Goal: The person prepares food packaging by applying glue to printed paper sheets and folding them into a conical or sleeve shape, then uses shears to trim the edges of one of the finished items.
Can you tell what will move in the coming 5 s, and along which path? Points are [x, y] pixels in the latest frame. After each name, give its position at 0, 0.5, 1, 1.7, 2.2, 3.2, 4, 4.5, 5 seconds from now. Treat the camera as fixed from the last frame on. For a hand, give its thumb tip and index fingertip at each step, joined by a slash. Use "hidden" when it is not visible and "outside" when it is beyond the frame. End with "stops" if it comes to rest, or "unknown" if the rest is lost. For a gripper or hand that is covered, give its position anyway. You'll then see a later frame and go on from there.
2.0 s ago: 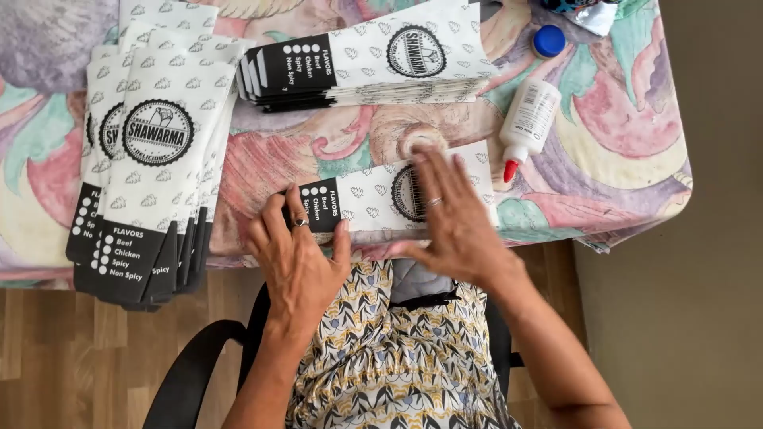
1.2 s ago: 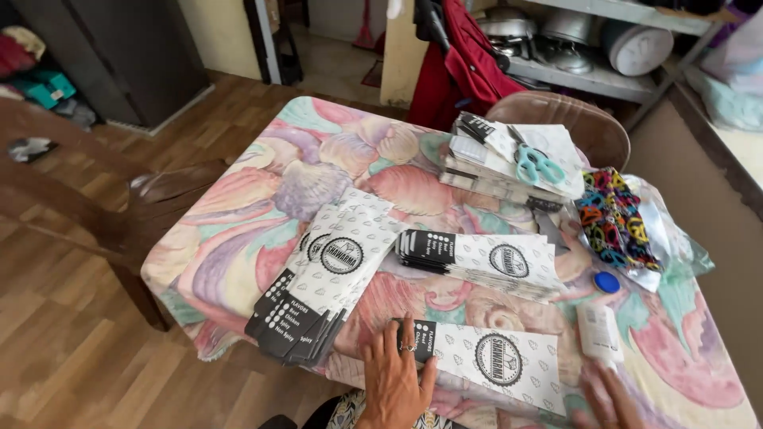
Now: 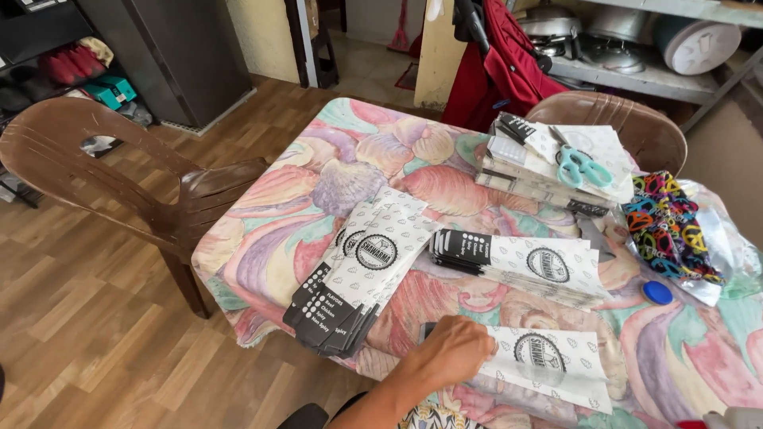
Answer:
white glue bottle with red nozzle: hidden hidden hidden [653, 417] [660, 424] [495, 357] [542, 425] outside [688, 393]
printed shawarma paper sleeve: [520, 356] [521, 359] [520, 366] [510, 358] [513, 359] [523, 360] [514, 364] [514, 360] [550, 370]
left hand: [460, 343]/[466, 363] [467, 334]/[468, 352] [483, 349]/[474, 352] [481, 347]/[477, 345] [487, 341]/[480, 341] [488, 334]/[481, 338] [468, 394]/[479, 379] [402, 358]/[439, 357] [472, 381]/[463, 379]

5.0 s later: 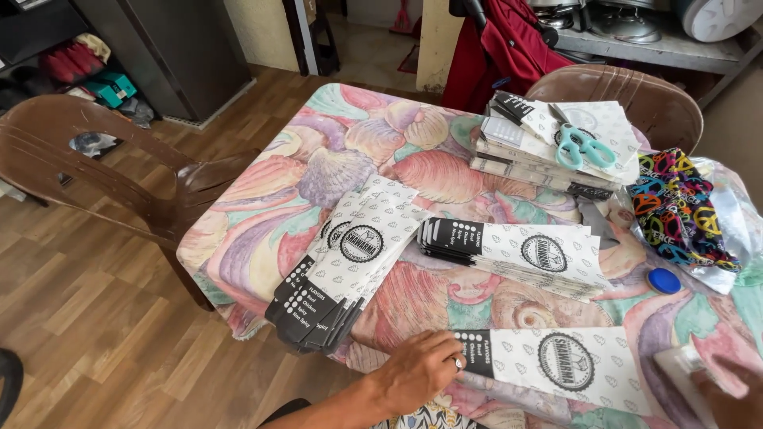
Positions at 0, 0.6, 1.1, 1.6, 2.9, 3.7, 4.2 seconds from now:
white glue bottle with red nozzle: [694, 381] [701, 386] [701, 386] [701, 386] outside [673, 414] [659, 409]
printed shawarma paper sleeve: [542, 359] [346, 234] [354, 236] stops
printed shawarma paper sleeve: [516, 245] [513, 246] [503, 334] [508, 340] [500, 335] [503, 335] [507, 335]
left hand: [458, 371]/[449, 369] [306, 278]/[303, 273] [418, 312]/[411, 308] [458, 358]/[460, 354] [445, 349]/[455, 346] [457, 321]/[456, 324] [460, 322]/[458, 323]
right hand: [692, 371]/[715, 358] [547, 284]/[539, 272] [543, 379]/[533, 362] [589, 391]/[582, 374] outside [671, 423]/[721, 424] [661, 420]/[709, 424]

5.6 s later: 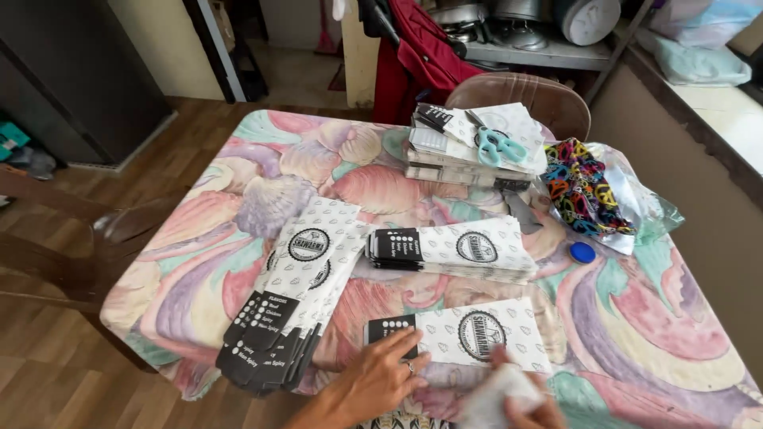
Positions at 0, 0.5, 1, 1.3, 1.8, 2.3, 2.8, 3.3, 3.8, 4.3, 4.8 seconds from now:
white glue bottle with red nozzle: [498, 399] [535, 401] [582, 367] [611, 346] [627, 352] [627, 352] [636, 364] [651, 388] [669, 404] [651, 395] [630, 388]
printed shawarma paper sleeve: [459, 335] [456, 333] [459, 351] [371, 284] [317, 279] stops
printed shawarma paper sleeve: [452, 244] [452, 244] [452, 244] [452, 244] [452, 246] [468, 344] [471, 345] [471, 343] [468, 339] [473, 336] [482, 339]
left hand: [427, 382]/[430, 357] [377, 373]/[385, 337] [428, 370]/[435, 351] [334, 295]/[338, 279] [304, 286]/[301, 267] [447, 379]/[448, 370] [446, 374]/[445, 361] [447, 371]/[449, 361] [438, 376]/[443, 365] [449, 363]/[447, 352] [450, 335]/[444, 338]
right hand: [508, 398]/[510, 365] [545, 404]/[539, 390] unknown

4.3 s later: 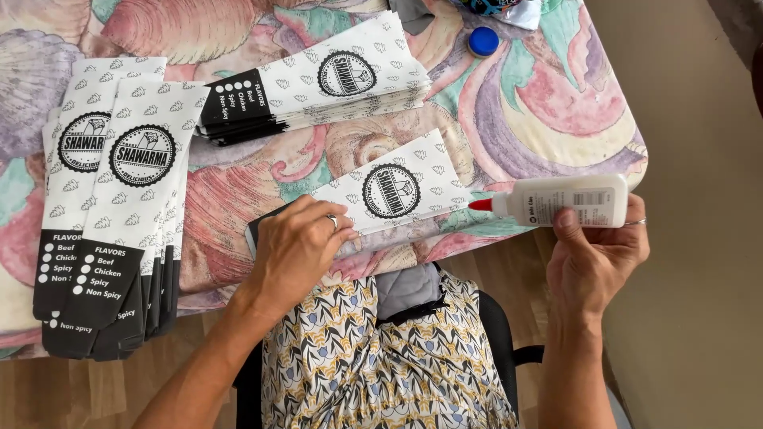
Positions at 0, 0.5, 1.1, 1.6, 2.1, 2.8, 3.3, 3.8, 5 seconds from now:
white glue bottle with red nozzle: [560, 203] [539, 200] [514, 204] [427, 217] [340, 238] [377, 284] [499, 245] [520, 215] [527, 157]
printed shawarma paper sleeve: [362, 200] [370, 204] [369, 204] [361, 203] [360, 197] [356, 211] [359, 208] [352, 212] [113, 208]
printed shawarma paper sleeve: [309, 83] [309, 83] [309, 83] [309, 83] [309, 83] [309, 83] [309, 83] [309, 83] [363, 187]
left hand: [351, 233]/[345, 223] [338, 206]/[335, 210] [336, 198]/[333, 201] [334, 189]/[331, 195] [332, 189]/[329, 198] [345, 264]/[349, 238] [335, 264]/[347, 243] [305, 287]/[278, 247] [282, 231]/[299, 220]
right hand: [561, 212]/[598, 203] [533, 203]/[565, 189] [513, 208]/[544, 195] [429, 224]/[460, 200] [352, 246]/[375, 216] [389, 284]/[396, 241] [500, 239]/[501, 206] [519, 201]/[513, 189] [460, 177]/[452, 158]

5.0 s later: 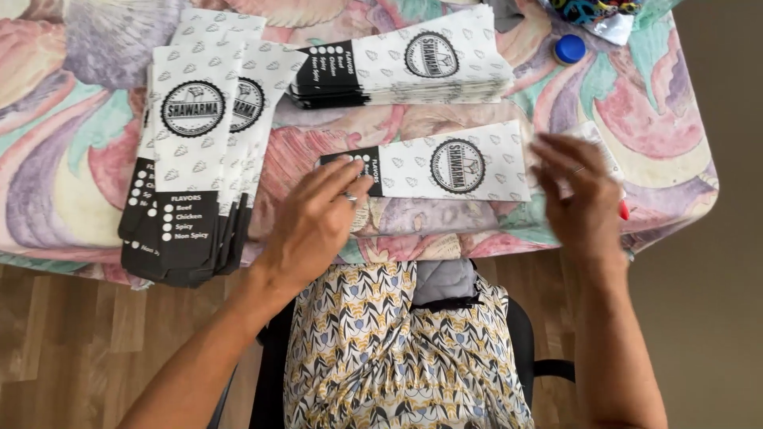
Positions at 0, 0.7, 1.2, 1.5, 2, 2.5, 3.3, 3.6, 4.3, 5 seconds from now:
white glue bottle with red nozzle: [602, 161] [649, 178] [574, 185] [581, 187] [585, 187] [511, 190] [406, 186] [421, 245] [528, 225] [605, 159]
printed shawarma paper sleeve: [423, 168] [429, 172] [432, 173] [431, 171] [433, 170] [433, 171] [446, 146] [425, 176] [421, 179] [254, 123]
left hand: [346, 194]/[364, 187] [388, 203]/[375, 211] [379, 180]/[381, 177] [380, 179]/[381, 178] [380, 172]/[380, 174] [380, 170]/[378, 175] [379, 176]/[379, 179] [387, 220]/[377, 212] [375, 243]/[381, 216] [218, 177]/[195, 159]
right hand: [526, 172]/[523, 151] [626, 189]/[656, 202] [560, 195]/[591, 184] [569, 196]/[601, 185] [575, 195]/[611, 184] [504, 201]/[534, 183] [410, 198]/[431, 173] [426, 239]/[427, 200] [539, 221]/[536, 194] [487, 90]/[482, 51]

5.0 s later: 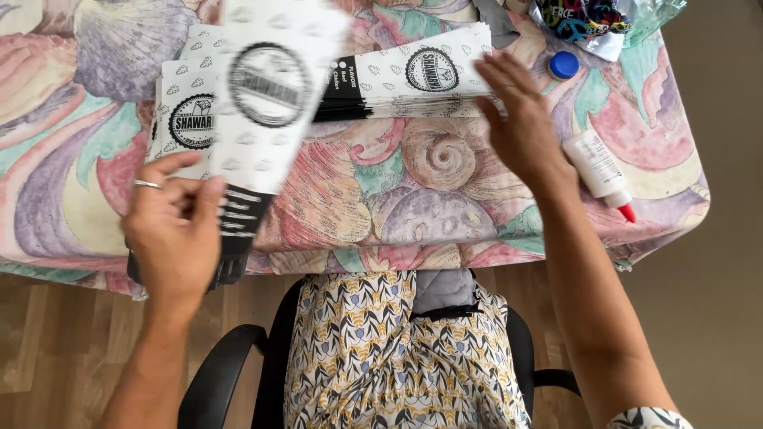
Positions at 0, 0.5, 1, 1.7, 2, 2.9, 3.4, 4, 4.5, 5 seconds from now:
white glue bottle with red nozzle: [598, 169] [598, 169] [609, 167] [541, 190] [584, 187] [548, 193] [451, 205] [443, 201] [498, 225] [586, 160]
printed shawarma paper sleeve: [259, 129] [200, 150] stops
printed shawarma paper sleeve: [397, 73] [429, 175] [428, 177] [429, 180] [431, 179] [431, 181] [434, 174] [435, 168] [421, 183] [417, 204]
left hand: [224, 180]/[202, 163] [312, 192]/[327, 183] [386, 216]/[388, 200] [377, 193]/[376, 197] [377, 192]/[375, 196] [377, 187]/[373, 189] [378, 189]/[372, 195] [377, 190]/[377, 197] [381, 244]/[386, 226] [377, 235]/[378, 227]
right hand: [482, 99]/[477, 62] [478, 198]/[469, 181] [603, 185]/[621, 173] [517, 202]/[556, 180] [558, 194]/[597, 180] [525, 202]/[563, 183] [437, 217]/[467, 188] [427, 218]/[451, 189] [490, 232]/[497, 198] [592, 161]/[615, 140]

